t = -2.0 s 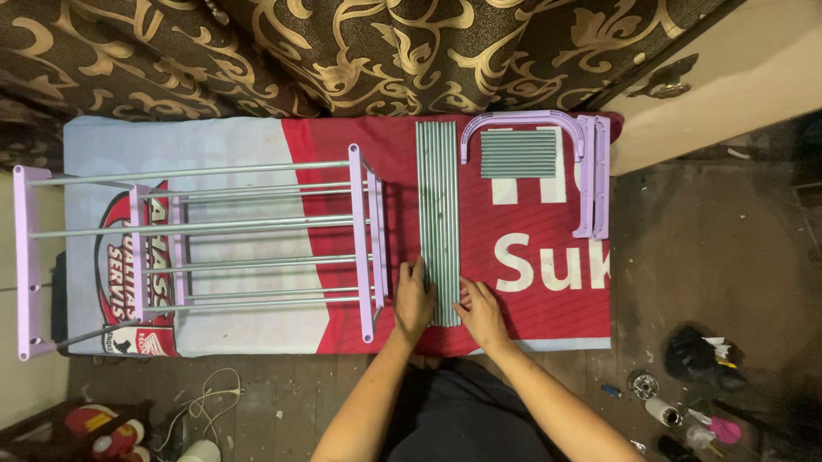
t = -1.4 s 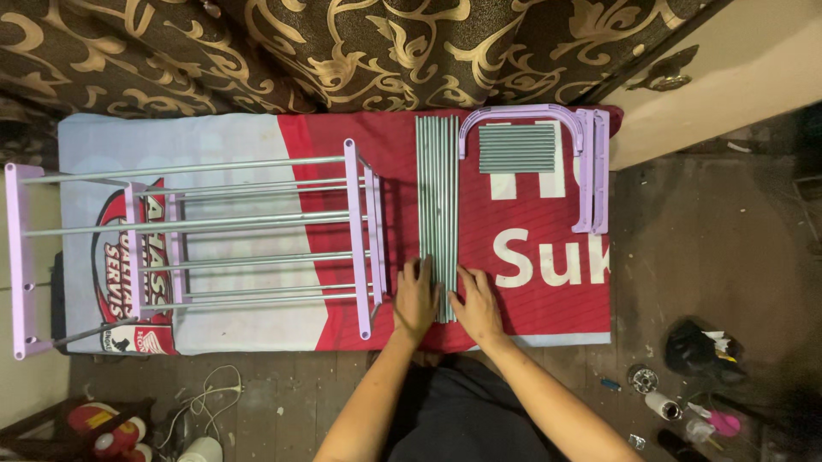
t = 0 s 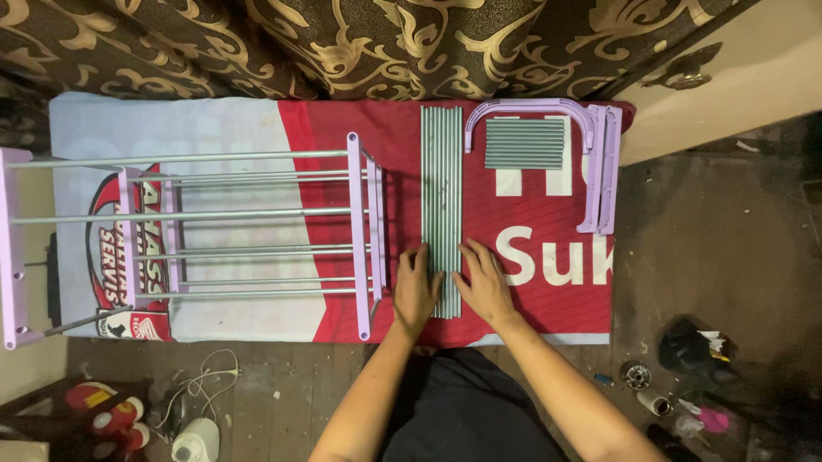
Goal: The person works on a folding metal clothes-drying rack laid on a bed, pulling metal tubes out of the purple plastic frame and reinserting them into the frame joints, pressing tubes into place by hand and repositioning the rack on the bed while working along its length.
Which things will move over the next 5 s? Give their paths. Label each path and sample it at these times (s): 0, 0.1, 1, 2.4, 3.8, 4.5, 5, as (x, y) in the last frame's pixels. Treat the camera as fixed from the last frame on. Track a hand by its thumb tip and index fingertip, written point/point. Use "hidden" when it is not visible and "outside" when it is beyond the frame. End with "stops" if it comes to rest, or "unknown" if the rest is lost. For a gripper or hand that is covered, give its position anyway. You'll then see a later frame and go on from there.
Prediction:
purple plastic and metal tube drying rack: (218, 237) (218, 237) (218, 237) (218, 237) (218, 237) (218, 237) (236, 227)
left hand: (444, 267)/(424, 233) (438, 268)/(421, 237) (436, 325)/(439, 279) (439, 313)/(442, 282) (334, 309)/(279, 271) (310, 269)/(272, 213) (384, 210)/(375, 192)
right hand: (443, 266)/(452, 228) (442, 286)/(451, 244) (437, 318)/(433, 278) (438, 316)/(434, 281) (379, 308)/(408, 259) (371, 267)/(411, 235) (396, 262)/(411, 230)

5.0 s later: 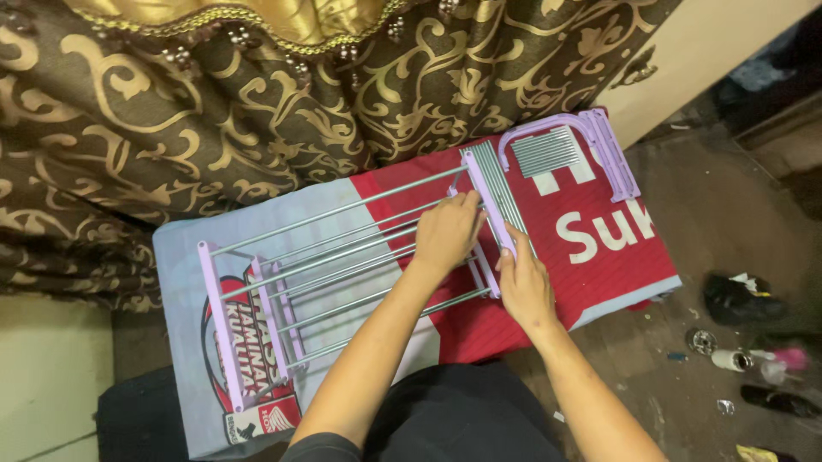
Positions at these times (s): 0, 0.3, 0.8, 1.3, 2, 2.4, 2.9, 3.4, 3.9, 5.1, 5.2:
left hand: (486, 214)/(474, 203) (487, 221)/(475, 197) (484, 218)/(474, 198) (486, 220)/(477, 199) (466, 217)/(453, 220) (462, 214)/(454, 224) (465, 218)/(460, 215) (471, 216)/(462, 215) (472, 210)/(463, 213) (467, 216)/(463, 214) (471, 220)/(466, 209)
right hand: (508, 253)/(508, 226) (507, 252)/(509, 226) (504, 253)/(507, 226) (505, 253)/(508, 226) (506, 252)/(508, 226) (506, 254)/(508, 229) (483, 228)/(495, 216) (485, 222)/(494, 212) stops

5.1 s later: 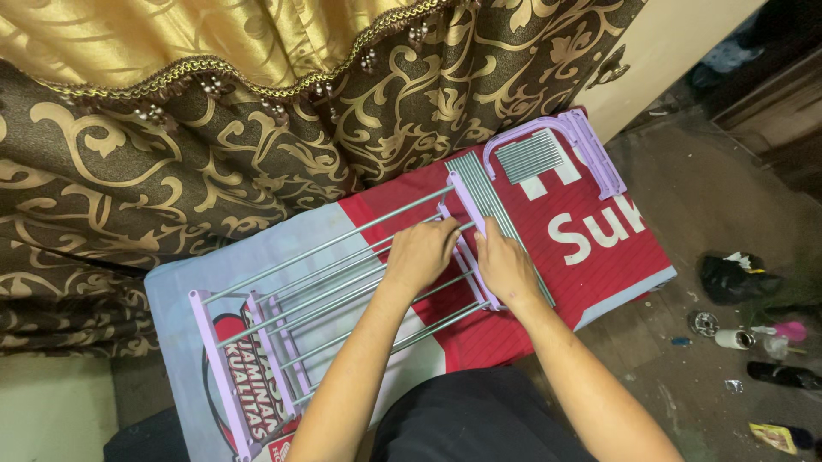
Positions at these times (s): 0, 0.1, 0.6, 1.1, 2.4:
left hand: (458, 233)/(455, 231) (463, 237)/(457, 226) (457, 233)/(462, 225) (458, 233)/(459, 228) (462, 235)/(470, 219)

